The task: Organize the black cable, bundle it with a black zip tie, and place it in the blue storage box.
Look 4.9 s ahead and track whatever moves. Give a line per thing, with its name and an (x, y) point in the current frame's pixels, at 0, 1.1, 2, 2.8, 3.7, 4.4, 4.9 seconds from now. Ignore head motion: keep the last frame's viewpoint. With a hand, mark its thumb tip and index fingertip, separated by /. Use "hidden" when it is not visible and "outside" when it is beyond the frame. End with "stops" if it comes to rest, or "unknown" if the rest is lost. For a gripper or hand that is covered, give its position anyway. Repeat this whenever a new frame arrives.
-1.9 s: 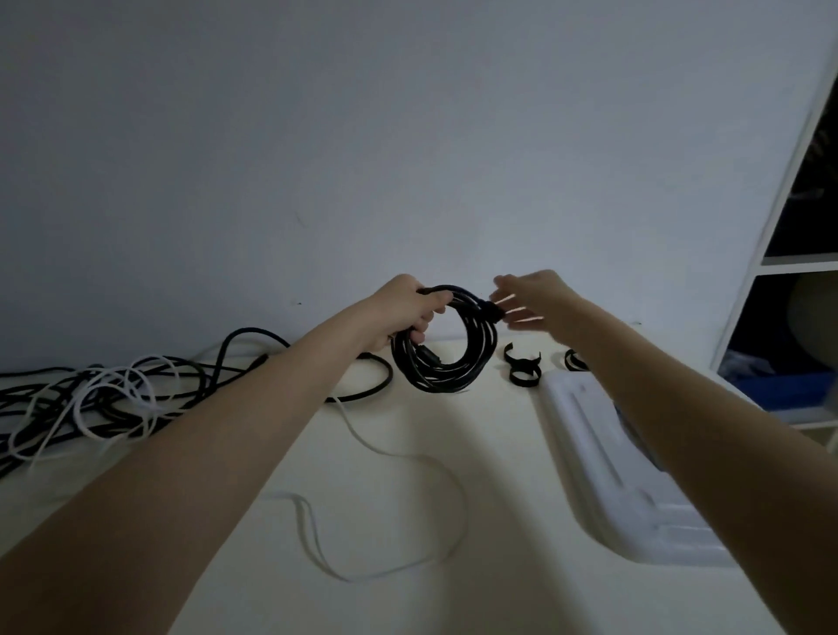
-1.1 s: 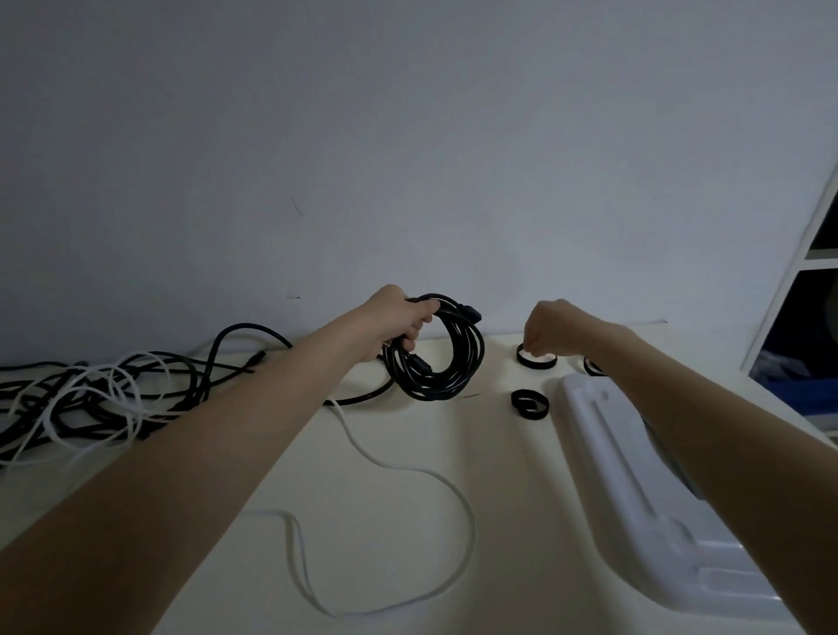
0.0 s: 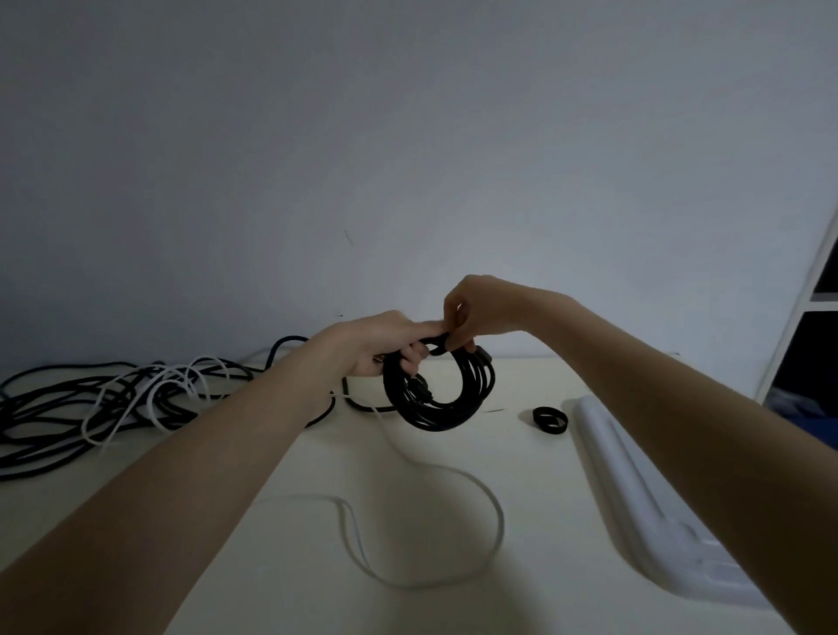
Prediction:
coiled black cable: (439, 384) (425, 380) (413, 389) (424, 391) (429, 392) (419, 355) (412, 337)
black cable tie strap: (441, 343) (448, 332) (440, 343) (443, 321) (450, 341) (420, 316) (423, 286)
left hand: (455, 324)/(441, 345) (439, 328)/(435, 335) (431, 342)/(431, 336) (433, 338)/(433, 338) (442, 349)/(450, 334) (420, 308)/(421, 320) (406, 293)/(408, 306)
right hand: (444, 348)/(454, 341) (447, 320)/(458, 327) (457, 354)/(449, 338) (439, 324)/(443, 306) (442, 338)/(439, 342) (423, 323)/(410, 303) (394, 306)/(396, 281)

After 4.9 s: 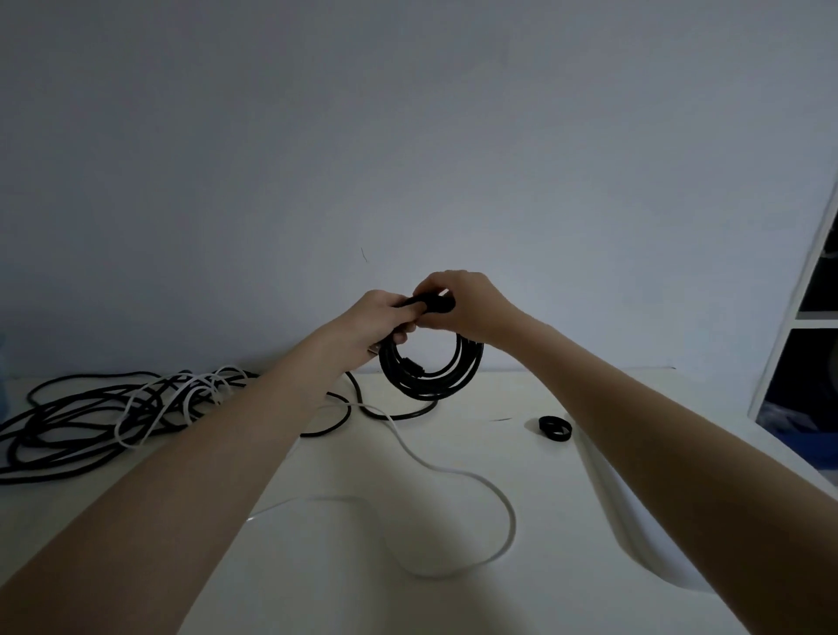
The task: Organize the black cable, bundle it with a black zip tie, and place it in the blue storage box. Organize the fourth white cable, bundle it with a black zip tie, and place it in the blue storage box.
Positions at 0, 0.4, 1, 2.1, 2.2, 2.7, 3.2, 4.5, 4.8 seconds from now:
coiled black cable: (429, 347) (424, 355) (424, 353) (409, 350) (402, 349) (80, 300) outside outside outside
black cable tie strap: (441, 301) (429, 305) (421, 303) hidden hidden hidden hidden hidden hidden
flat white cable: (435, 469) (435, 469) (435, 469) (435, 469) (435, 469) (435, 469) (435, 469) (261, 471) (387, 438)
left hand: (424, 307)/(426, 319) (418, 301)/(429, 320) (422, 311)/(420, 308) (397, 293)/(411, 297) (395, 285)/(407, 292) (147, 287)/(156, 292) outside (260, 451)/(267, 444) (322, 371)/(329, 397)
right hand: (414, 319)/(414, 296) (424, 305)/(417, 299) (419, 315)/(415, 311) (434, 337)/(431, 338) (435, 334)/(431, 334) (204, 318)/(216, 295) outside (290, 472)/(278, 457) (341, 367)/(349, 357)

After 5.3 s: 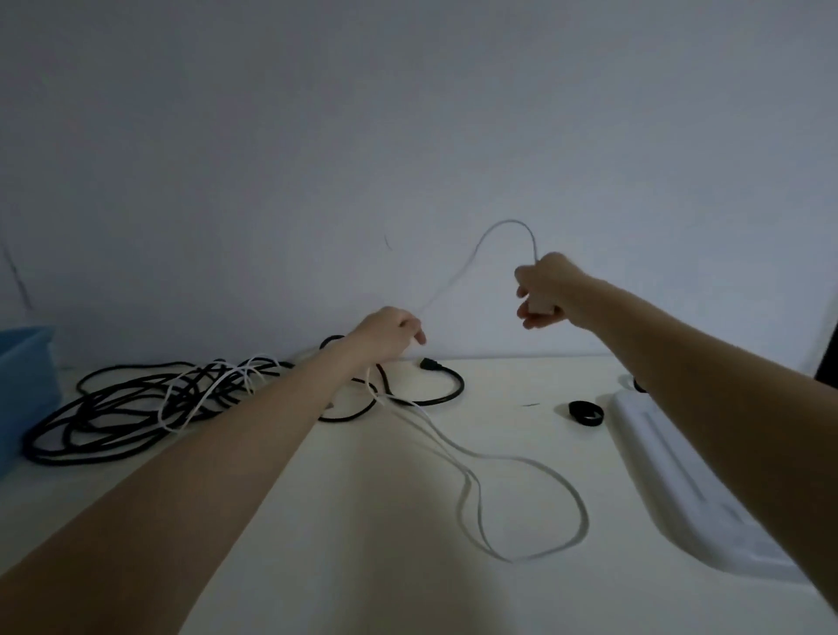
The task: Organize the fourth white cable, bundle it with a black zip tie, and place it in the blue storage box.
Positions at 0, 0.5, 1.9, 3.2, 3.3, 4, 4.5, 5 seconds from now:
flat white cable: (426, 412) (436, 417) (449, 350) (426, 310) (407, 320) (354, 327) (370, 325) (391, 313)
left hand: (415, 317)/(425, 341) (449, 278)/(463, 313) (411, 244)/(418, 260) (327, 227)/(344, 229) (316, 216)/(325, 218) (335, 257)/(326, 263) (384, 273)/(388, 291) (385, 271)/(412, 273)
right hand: (526, 279)/(522, 297) (467, 287)/(459, 305) (444, 297)/(430, 296) (392, 272)/(391, 307) (384, 297)/(388, 337) (429, 305)/(439, 305) (385, 267)/(380, 271) (391, 269)/(381, 274)

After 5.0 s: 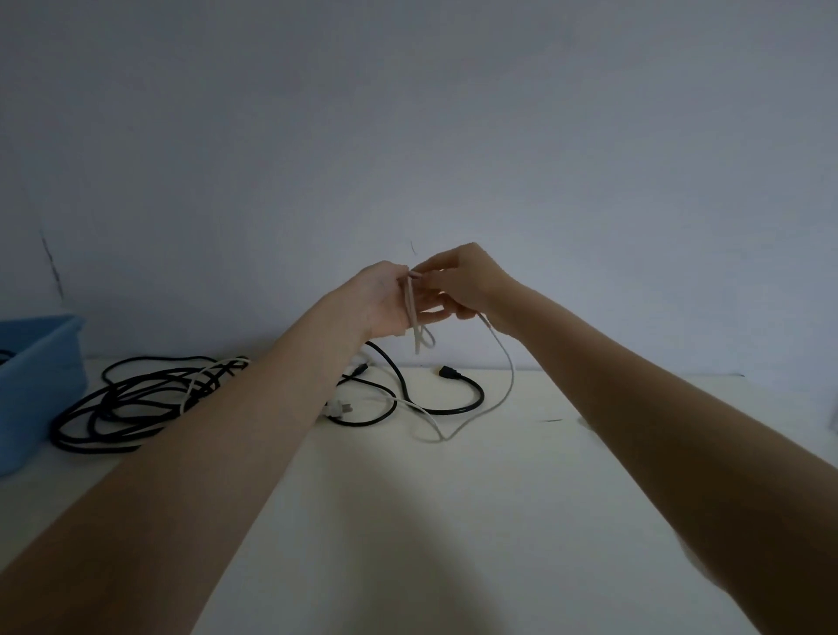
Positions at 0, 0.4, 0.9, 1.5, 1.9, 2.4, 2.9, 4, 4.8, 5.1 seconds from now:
flat white cable: (420, 321) (408, 292) (402, 318) (371, 320) (405, 322) (411, 285) (352, 288) (453, 315) (456, 333) (467, 324)
left hand: (414, 278)/(443, 281) (376, 238)/(377, 236) (411, 280)/(411, 292) (373, 286)/(374, 293) (406, 290)/(432, 298) (402, 251)/(397, 239) (349, 257)/(345, 246) (463, 261)/(472, 282) (463, 295)/(490, 311) (470, 272)/(485, 278)
right hand: (422, 277)/(411, 281) (424, 297)/(413, 326) (424, 353)/(450, 353) (444, 276)/(441, 278) (403, 282)/(412, 284) (416, 340)/(444, 371) (464, 268)/(460, 268) (488, 281)/(477, 294) (464, 307)/(457, 321) (447, 319)/(448, 335)

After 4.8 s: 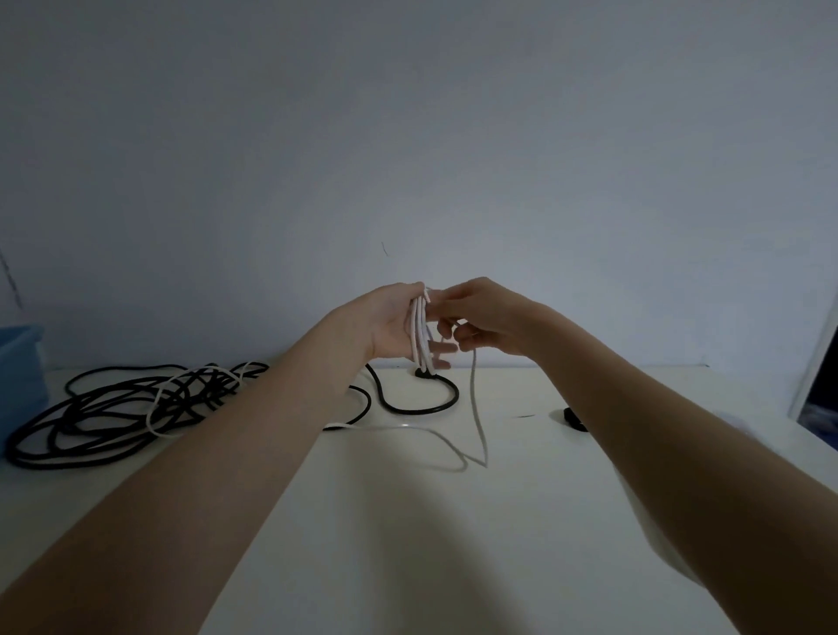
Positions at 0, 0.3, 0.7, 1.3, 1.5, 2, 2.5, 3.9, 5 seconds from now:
flat white cable: (423, 333) (433, 323) (413, 315) (455, 326) (430, 330) (394, 312) (380, 287) (395, 275) (377, 320)
left hand: (429, 295)/(456, 310) (435, 272)/(451, 278) (387, 255)/(422, 300) (467, 315)/(459, 338) (446, 286)/(431, 306) (389, 257)/(397, 274) (365, 232)/(367, 233) (386, 205)/(389, 216) (373, 277)/(378, 289)
right hand: (429, 307)/(422, 321) (412, 319)/(415, 335) (421, 282)/(438, 301) (473, 285)/(472, 288) (460, 271)/(465, 289) (420, 265)/(419, 303) (415, 331)/(408, 336) (382, 294)/(396, 350) (414, 286)/(399, 275)

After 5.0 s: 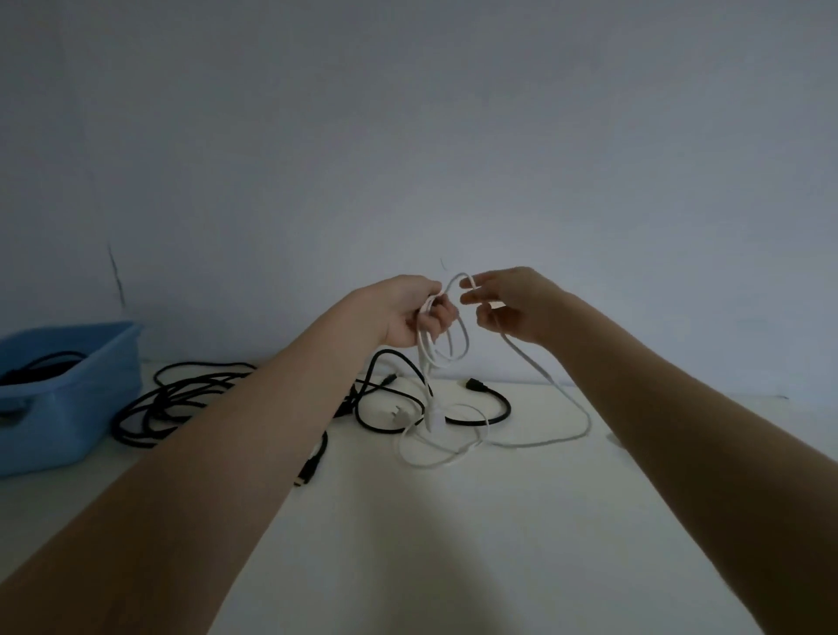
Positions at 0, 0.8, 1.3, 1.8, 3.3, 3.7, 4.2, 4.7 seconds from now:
flat white cable: (441, 330) (459, 313) (452, 318) (462, 307) (396, 351) (428, 359) (442, 358) (413, 307)
left hand: (439, 290)/(445, 301) (445, 266)/(445, 271) (444, 265)/(434, 286) (438, 258)/(434, 277) (418, 303)/(398, 311) (430, 323)/(431, 328) (426, 321)/(447, 320) (393, 269)/(391, 258)
right hand: (478, 300)/(463, 288) (467, 308)/(474, 333) (470, 271)/(475, 289) (500, 275)/(486, 292) (452, 340)/(476, 343) (439, 320)/(421, 316) (447, 321)/(427, 320) (434, 349)/(428, 397)

